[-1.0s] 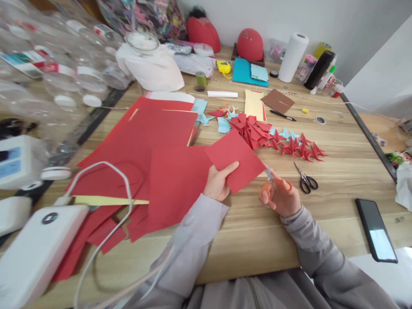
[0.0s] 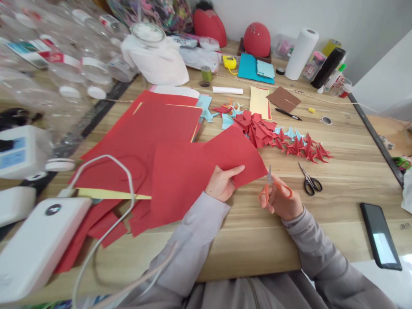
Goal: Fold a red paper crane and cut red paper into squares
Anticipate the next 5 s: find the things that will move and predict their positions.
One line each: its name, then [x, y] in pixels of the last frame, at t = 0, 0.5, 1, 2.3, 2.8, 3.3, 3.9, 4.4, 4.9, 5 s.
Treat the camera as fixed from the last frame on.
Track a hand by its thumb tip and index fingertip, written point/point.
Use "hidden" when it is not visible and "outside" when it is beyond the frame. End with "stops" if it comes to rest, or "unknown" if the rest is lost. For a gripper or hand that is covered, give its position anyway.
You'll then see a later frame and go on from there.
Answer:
orange-handled scissors: [272, 185] [265, 188] [266, 185] [272, 183] [268, 183] [272, 185] [294, 172] [269, 187] stops
left hand: [246, 164]/[238, 150] [241, 158]/[236, 153] [240, 160]/[233, 156] [234, 155]/[231, 154] [235, 155]/[231, 154] [245, 162]/[239, 157] [237, 158]/[230, 154] stops
right hand: [279, 187]/[257, 170] [272, 193]/[251, 177] [277, 188]/[260, 188] [284, 188]/[275, 198] [280, 186]/[273, 196] [283, 181]/[280, 196] [307, 175]/[294, 190] [283, 193]/[280, 205] [286, 190]/[283, 204] [285, 189]/[282, 204]

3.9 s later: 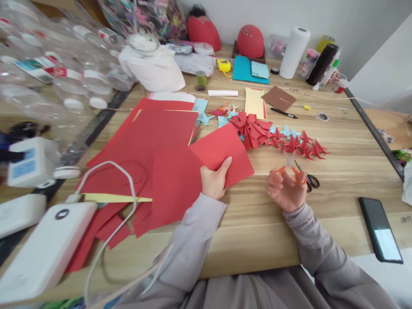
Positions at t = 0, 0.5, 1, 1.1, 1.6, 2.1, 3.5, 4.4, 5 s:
red paper square: [223, 155] [223, 156] [225, 156] [225, 156] [226, 156] [226, 157] [238, 163] [238, 167] [238, 169]
orange-handled scissors: [288, 169] [264, 185] [266, 182] [265, 183] [264, 183] [266, 182] [268, 182] [267, 184] [268, 186]
left hand: [232, 158]/[226, 154] [231, 156]/[228, 154] [233, 157]/[229, 155] [233, 157]/[229, 155] [233, 158]/[229, 155] [234, 158]/[229, 155] [244, 166]/[238, 156] [241, 163]/[235, 159] [243, 164]/[239, 161]
right hand: [300, 171]/[290, 187] [277, 190]/[276, 202] [279, 186]/[278, 201] [279, 186]/[278, 201] [278, 185]/[278, 201] [279, 185]/[279, 200] [276, 177]/[275, 193] [275, 178]/[271, 191] [280, 179]/[275, 196]

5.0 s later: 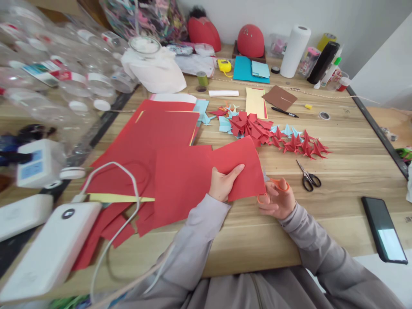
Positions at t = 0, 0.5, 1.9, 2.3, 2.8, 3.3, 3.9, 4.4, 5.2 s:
orange-handled scissors: [269, 185] [269, 183] [271, 183] [268, 181] [269, 182] [271, 183] [286, 167] [276, 172] [275, 180]
left hand: [244, 164]/[240, 160] [244, 164]/[239, 160] [248, 167]/[240, 157] [245, 165]/[241, 159] [247, 166]/[243, 162] [247, 165]/[240, 158] [241, 162]/[237, 157] [241, 159]/[235, 153] [245, 160]/[241, 155]
right hand: [281, 179]/[276, 195] [282, 181]/[278, 195] [289, 182]/[277, 196] [283, 183]/[265, 190] [282, 179]/[264, 189] [285, 178]/[275, 193] [294, 175]/[281, 177] [274, 177]/[277, 174] [267, 183]/[275, 179]

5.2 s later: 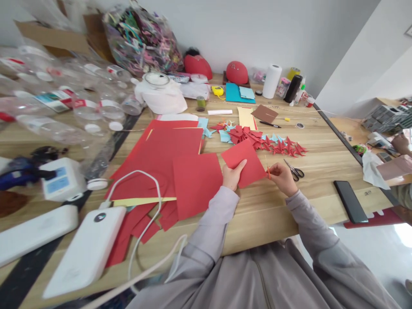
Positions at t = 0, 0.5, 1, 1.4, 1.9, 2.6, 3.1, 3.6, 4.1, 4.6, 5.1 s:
red paper square: [244, 163] [250, 172] [243, 166] [241, 166] [243, 168] [242, 167] [236, 164] [236, 164] [237, 164] [240, 165] [241, 165]
orange-handled scissors: [269, 173] [268, 165] [264, 160] [260, 162] [261, 162] [265, 163] [263, 169] [262, 170] [262, 168] [268, 163] [293, 162]
left hand: [246, 160]/[241, 157] [254, 166]/[250, 161] [245, 161]/[239, 159] [243, 163]/[238, 161] [245, 164]/[240, 162] [245, 163]/[239, 161] [239, 161]/[233, 159] [239, 161]/[234, 159] [240, 159]/[234, 159] [241, 161]/[236, 161] [242, 163]/[238, 162]
right hand: [264, 175]/[269, 172] [256, 179]/[252, 175] [262, 170]/[263, 166] [262, 173]/[261, 166] [263, 171]/[262, 166] [261, 171]/[263, 167] [260, 177]/[262, 172] [260, 178]/[262, 173] [260, 176]/[261, 172] [267, 169]/[268, 165] [293, 169]/[292, 168]

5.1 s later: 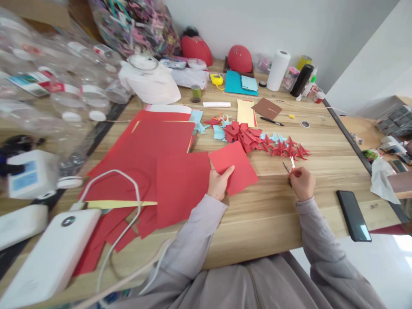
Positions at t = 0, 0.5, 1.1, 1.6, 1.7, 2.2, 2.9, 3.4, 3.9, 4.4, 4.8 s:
red paper square: [234, 167] [248, 176] [269, 173] [261, 177] [258, 181] [251, 180] [257, 189] [249, 183] [249, 182] [246, 170] [245, 171]
red paper piece: hidden [227, 166] [214, 186] [196, 181] stops
orange-handled scissors: [294, 167] [301, 172] [304, 175] stops
left hand: [235, 166]/[232, 164] [250, 174]/[244, 167] [220, 184]/[216, 175] [219, 177]/[202, 159] [241, 179]/[227, 163] [243, 160]/[237, 158] [250, 167]/[246, 166] [240, 162]/[236, 160] [232, 156]/[230, 156] [247, 173]/[244, 169] [244, 172]/[242, 170]
right hand: [293, 175]/[292, 173] [290, 176]/[290, 178] [278, 175]/[280, 180] [271, 178]/[276, 185] [270, 180]/[274, 187] [271, 182]/[274, 187] [275, 172]/[271, 182] [267, 178]/[268, 184] [266, 181]/[265, 183] [286, 177]/[285, 179] [292, 181]/[293, 180]

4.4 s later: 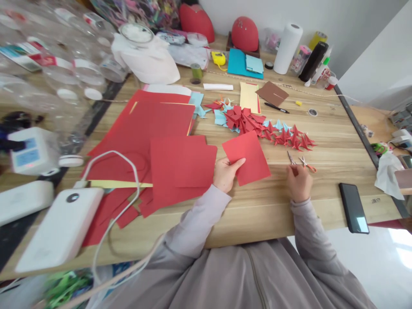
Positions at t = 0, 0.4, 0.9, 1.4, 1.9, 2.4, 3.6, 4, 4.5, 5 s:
red paper square: [247, 158] [245, 158] [243, 156] [241, 157] [243, 157] [243, 157] [248, 163] stops
black-handled scissors: [294, 165] [294, 165] [271, 172] [269, 180] [270, 181] [270, 180] [272, 183] [273, 180] [273, 184] [279, 175]
right hand: [287, 168]/[286, 169] [293, 171]/[295, 170] [272, 177]/[276, 168] [267, 187]/[269, 176] [267, 186]/[269, 177] [267, 183]/[269, 177] [267, 182]/[269, 177] [266, 182]/[269, 177] [267, 182]/[270, 177] [275, 177]/[278, 174]

